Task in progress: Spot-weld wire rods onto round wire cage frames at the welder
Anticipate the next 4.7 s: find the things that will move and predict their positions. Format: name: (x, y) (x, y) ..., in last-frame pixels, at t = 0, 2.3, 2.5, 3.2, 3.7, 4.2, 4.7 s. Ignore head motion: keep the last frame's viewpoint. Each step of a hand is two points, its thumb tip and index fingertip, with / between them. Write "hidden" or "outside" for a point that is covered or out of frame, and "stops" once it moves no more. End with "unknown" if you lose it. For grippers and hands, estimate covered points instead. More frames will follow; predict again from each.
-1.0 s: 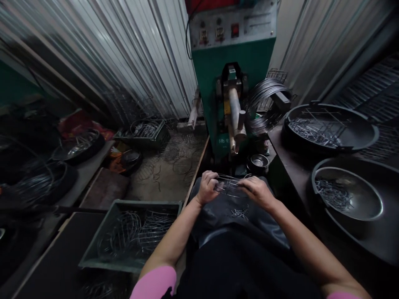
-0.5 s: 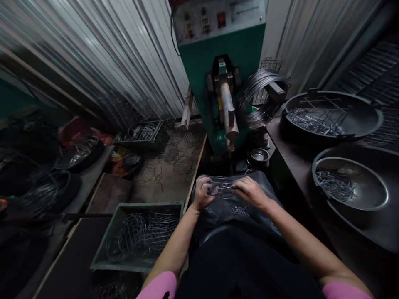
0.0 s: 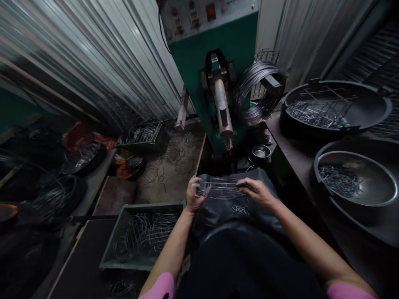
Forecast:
oval wire cage frame: (221, 189) (211, 171) (208, 168) (216, 165) (219, 164) (225, 159) (226, 153)
small flat gray pad: hidden hidden (312, 213) (245, 162) (246, 162) (244, 157) (243, 147)
left hand: (209, 188)/(201, 188) (208, 175)/(201, 174) (216, 176)/(206, 174) (229, 174)/(220, 173) (233, 173)/(222, 172) (234, 166)/(225, 166) (234, 158)/(226, 159)

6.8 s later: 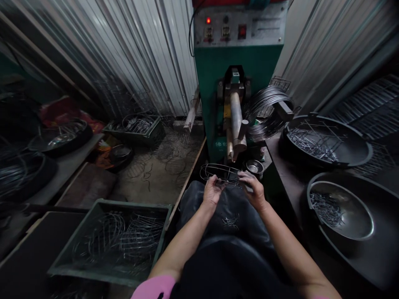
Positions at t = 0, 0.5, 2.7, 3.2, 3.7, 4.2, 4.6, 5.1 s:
oval wire cage frame: (223, 175) (227, 173) hidden hidden (231, 168) (233, 169) (232, 169) (225, 169)
small flat gray pad: (246, 178) (248, 171) hidden hidden (256, 168) (259, 168) (256, 166) (254, 165)
right hand: (240, 183)/(240, 180) (240, 172)/(242, 168) unknown

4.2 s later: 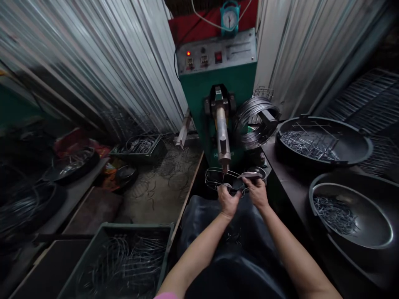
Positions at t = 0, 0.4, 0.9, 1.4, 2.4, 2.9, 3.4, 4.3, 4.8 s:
oval wire cage frame: (226, 180) (225, 180) (218, 182) (218, 181) (222, 180) (221, 179) (217, 182) (216, 184) (213, 186)
small flat gray pad: (251, 176) (247, 175) (245, 174) (239, 178) (240, 174) (248, 178) (240, 176) (241, 180) (237, 184)
left hand: (240, 191)/(231, 189) (238, 190)/(231, 187) (227, 187)/(219, 188) (224, 185)/(217, 186) (226, 181)/(219, 183) (222, 183)/(215, 186) (214, 184)/(209, 188) (206, 186)/(205, 191) (205, 188)/(203, 192)
right hand: (243, 179)/(245, 175) (240, 177)/(242, 174) (238, 176)/(240, 173) (231, 180)/(232, 177) (232, 175)/(234, 173) (240, 180)/(242, 176) (232, 178)/(233, 176) (234, 183)/(234, 178) (231, 186)/(230, 182)

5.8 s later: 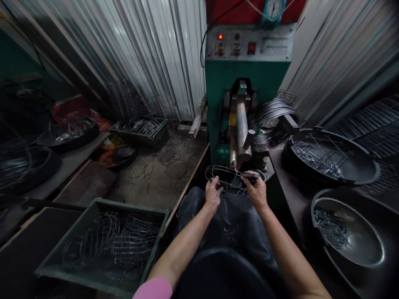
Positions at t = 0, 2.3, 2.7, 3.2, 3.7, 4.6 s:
small flat gray pad: (250, 177) (258, 175) (262, 178) (253, 178) (251, 179) (249, 175)
left hand: (217, 177)/(215, 182) (232, 181)/(223, 182) (225, 181)/(219, 183) (221, 180)/(215, 181) stops
right hand: (242, 177)/(243, 174) (252, 175)/(253, 174) (253, 179)/(254, 176) (244, 181)/(243, 180) (242, 180)/(243, 178) (240, 176)/(241, 176)

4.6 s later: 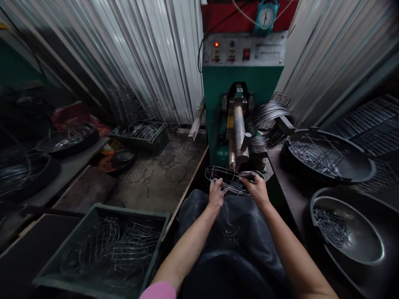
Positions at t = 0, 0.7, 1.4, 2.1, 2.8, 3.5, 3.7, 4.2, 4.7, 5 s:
oval wire cage frame: (228, 179) (230, 179) (233, 180) (237, 182) (237, 183) (237, 181) (237, 182) (231, 178) stops
small flat gray pad: (247, 175) (247, 172) (260, 178) (265, 183) (278, 188) (264, 190) (263, 189) (251, 173) (258, 177) (263, 182)
left hand: (221, 179)/(218, 181) (222, 176)/(221, 179) (241, 184)/(232, 183) (240, 185)/(233, 187) (240, 186)/(232, 187) (240, 187)/(232, 187) (236, 185)/(231, 186) unknown
right hand: (239, 176)/(240, 176) (240, 173)/(241, 173) (255, 178)/(253, 177) (259, 182)/(258, 180) (273, 186)/(273, 180) (257, 190)/(257, 187) (255, 189)/(255, 185) (244, 175)/(244, 173) (251, 177)/(251, 175) (259, 182)/(257, 179)

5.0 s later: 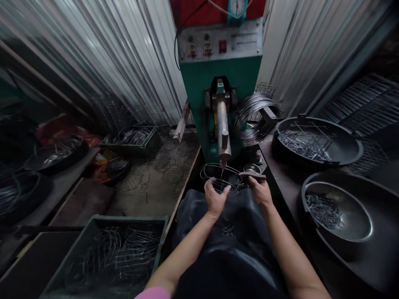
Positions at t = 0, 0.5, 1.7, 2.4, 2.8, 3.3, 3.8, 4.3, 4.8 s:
oval wire cage frame: (223, 177) (226, 177) (226, 177) (224, 179) (218, 181) (216, 189) (221, 186) (224, 192) (227, 183)
small flat gray pad: (253, 175) (256, 181) (249, 167) (251, 169) (258, 179) (244, 192) (240, 184) (240, 191) (238, 178)
left hand: (230, 186)/(218, 180) (240, 188)/(223, 177) (224, 177)/(216, 176) (214, 180)/(212, 182) (207, 186)/(206, 185) (205, 191)/(205, 189) (206, 189)/(210, 192) (222, 194)/(217, 185) (223, 179)/(222, 176)
right hand: (249, 176)/(248, 173) (252, 181)/(250, 179) (238, 170)/(238, 168) (248, 170)/(246, 169) (252, 182)/(251, 178) (235, 198)/(235, 189) (234, 187)/(232, 183) (236, 192)/(232, 189) (232, 180)/(232, 177)

